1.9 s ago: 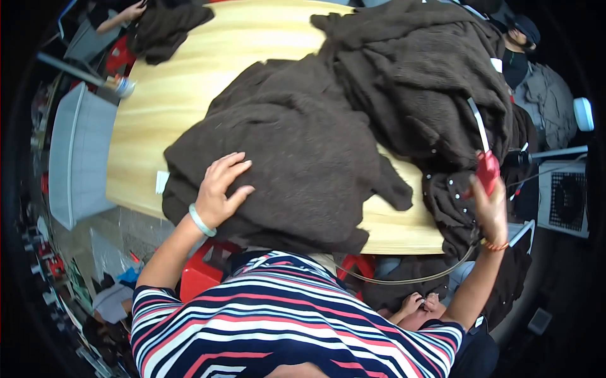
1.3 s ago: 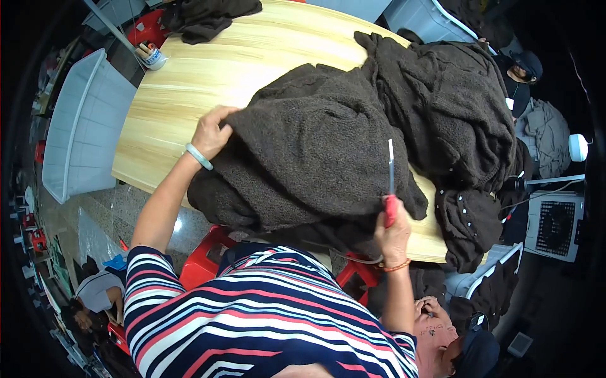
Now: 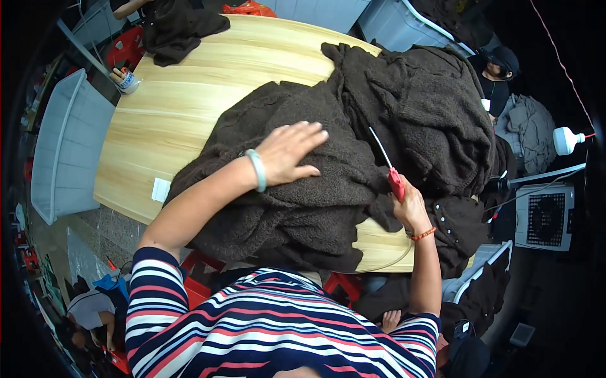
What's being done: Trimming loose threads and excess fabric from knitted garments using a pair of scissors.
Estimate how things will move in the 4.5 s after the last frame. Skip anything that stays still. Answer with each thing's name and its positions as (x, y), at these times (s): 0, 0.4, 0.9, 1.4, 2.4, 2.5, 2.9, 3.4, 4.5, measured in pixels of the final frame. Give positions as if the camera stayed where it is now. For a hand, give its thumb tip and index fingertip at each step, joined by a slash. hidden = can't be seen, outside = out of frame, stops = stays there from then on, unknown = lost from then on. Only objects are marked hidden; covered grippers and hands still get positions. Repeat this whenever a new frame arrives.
red air blow gun with metal nozzle: (395, 181) (383, 229) (288, 219) (347, 229) (345, 232) (339, 230) (329, 241) (336, 253) (359, 194)
dark brown knitted cardigan: (289, 180) (283, 187) (287, 185) (287, 183) (284, 179) (287, 179) (285, 180) (288, 182) (273, 148)
left hand: (314, 172)/(323, 132) (322, 207)/(334, 178) (319, 210)/(333, 182) (319, 211)/(324, 188) (252, 161)/(253, 143) (249, 163)/(254, 146) (232, 181)/(239, 172) (262, 208)/(263, 189) (182, 84)/(182, 68)
right hand: (394, 194)/(394, 177) (384, 239)/(383, 222) (312, 225)/(312, 213) (357, 242)/(358, 229) (352, 244)/(348, 226) (346, 241)/(343, 224) (339, 254)/(336, 237) (345, 266)/(340, 246) (352, 206)/(353, 194)

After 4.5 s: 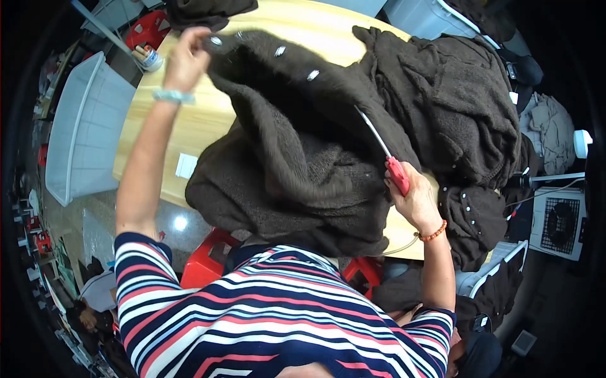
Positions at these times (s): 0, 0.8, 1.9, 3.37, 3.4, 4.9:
red air blow gun with metal nozzle: (396, 174) (388, 247) (351, 250) (425, 161) (426, 163) (365, 251)
dark brown knitted cardigan: (303, 128) (330, 154) (341, 156) (378, 163) (379, 163) (342, 160)
left hand: (218, 55)/(217, 39) (310, 176)/(309, 178) (305, 174)/(304, 173) (349, 179)/(346, 175) (351, 179)/(347, 175) (324, 169)/(328, 170)
right hand: (388, 186)/(390, 174) (385, 259)/(389, 247) (364, 264)/(367, 251) (414, 169)/(417, 167) (416, 173)/(419, 171) (363, 267)/(370, 260)

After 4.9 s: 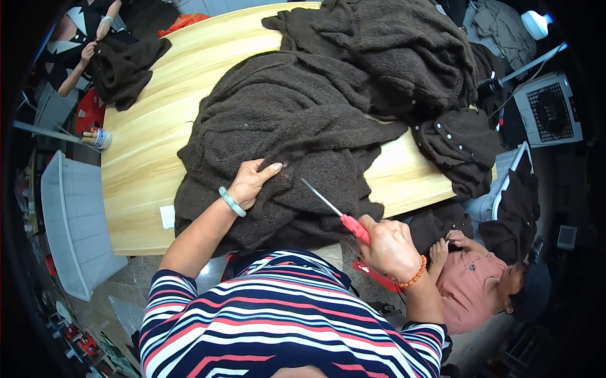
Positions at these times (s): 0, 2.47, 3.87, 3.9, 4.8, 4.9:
red air blow gun with metal nozzle: (353, 226) (340, 150) (381, 129) (379, 130) (360, 170) (362, 181)
dark brown knitted cardigan: (284, 151) (125, 140) (147, 144) stops
dark brown knitted cardigan: hidden (247, 160) (270, 160) (271, 160) (279, 151) (278, 151)
left hand: (280, 166)/(286, 165) (77, 55)/(80, 49) (297, 212)/(273, 186) (302, 209)/(279, 183) (288, 108)/(290, 109) (284, 108)/(289, 109)
right hand: (357, 242)/(362, 233) (328, 156)/(331, 152) (375, 148)/(376, 142) (374, 148)/(376, 144) (371, 178)/(370, 168) (372, 188)/(371, 177)

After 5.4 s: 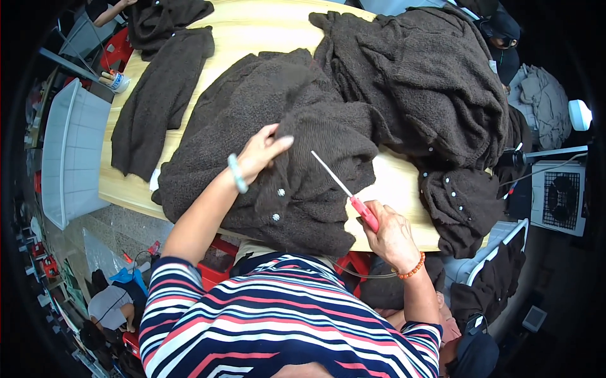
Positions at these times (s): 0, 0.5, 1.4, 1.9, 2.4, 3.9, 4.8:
red air blow gun with metal nozzle: (362, 211) (357, 223) (352, 247) (334, 263) (379, 235) (292, 101) (413, 173)
dark brown knitted cardigan: (279, 151) (277, 154) (271, 161) (265, 160) (256, 164) (269, 158) (278, 145)
left hand: (287, 137)/(283, 127) (303, 175)/(299, 161) (287, 209)/(278, 192) (269, 187)/(273, 185) (276, 230)/(273, 227) (321, 220)/(333, 204) (283, 211)/(270, 186)
right hand: (363, 224)/(365, 211) (362, 236)/(364, 225) (357, 257)/(360, 249) (345, 271)/(350, 263) (369, 246)/(370, 244) (296, 123)/(312, 109) (401, 183)/(406, 178)

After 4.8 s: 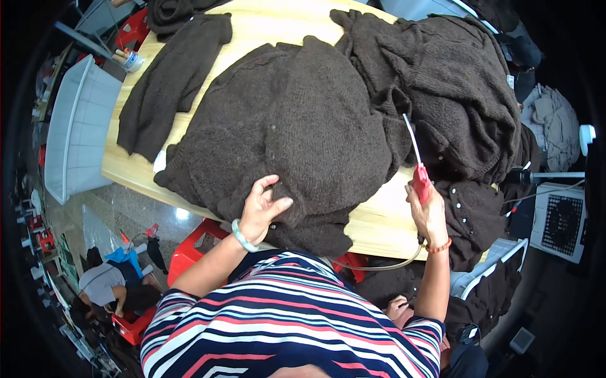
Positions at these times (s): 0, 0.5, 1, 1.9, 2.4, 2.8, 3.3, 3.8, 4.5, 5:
red air blow gun with metal nozzle: (421, 180) (350, 246) (344, 241) (338, 213) (334, 185) (325, 183) (338, 220) (327, 218) (331, 192) (347, 203)
left hand: (287, 204)/(277, 178) (284, 203)/(275, 186) (272, 183)/(264, 167) (274, 158)/(274, 151) (279, 129)/(280, 125) (276, 135)/(276, 130) (269, 172)/(269, 171) (265, 170)/(266, 166) (273, 139)/(275, 134) (267, 171)/(264, 159)
right hand: (408, 189)/(413, 185) (353, 263)/(357, 252) (349, 254)/(352, 244) (339, 232)/(349, 226) (339, 201)/(348, 196) (332, 198)/(342, 194) (348, 230)/(352, 223) (339, 235)/(343, 227) (341, 205)/(347, 201) (352, 215)/(357, 210)

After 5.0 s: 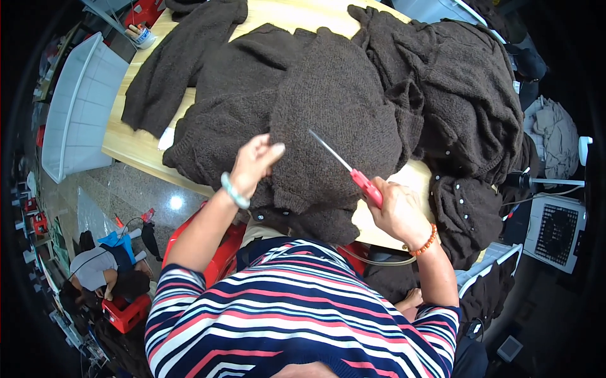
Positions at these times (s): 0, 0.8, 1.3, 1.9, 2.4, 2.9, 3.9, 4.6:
red air blow gun with metal nozzle: (365, 185) (362, 215) (387, 214) (344, 190) (376, 262) (372, 273) (376, 290) (384, 277)
dark brown knitted cardigan: (294, 128) (296, 121) (289, 124) (296, 115) (304, 116) stops
left hand: (284, 150)/(281, 139) (272, 195)/(254, 157) (272, 168)/(270, 143) (222, 150)/(227, 136) (366, 210)/(377, 194) (375, 218)/(382, 217) (392, 235)/(394, 231) (392, 211)/(393, 215)
right hand: (369, 198)/(374, 193) (368, 232)/(372, 223) (383, 223)/(388, 220) (350, 208)/(355, 204) (373, 268)/(377, 265) (370, 278)/(373, 279) (374, 292)/(377, 291) (382, 282)/(384, 284)

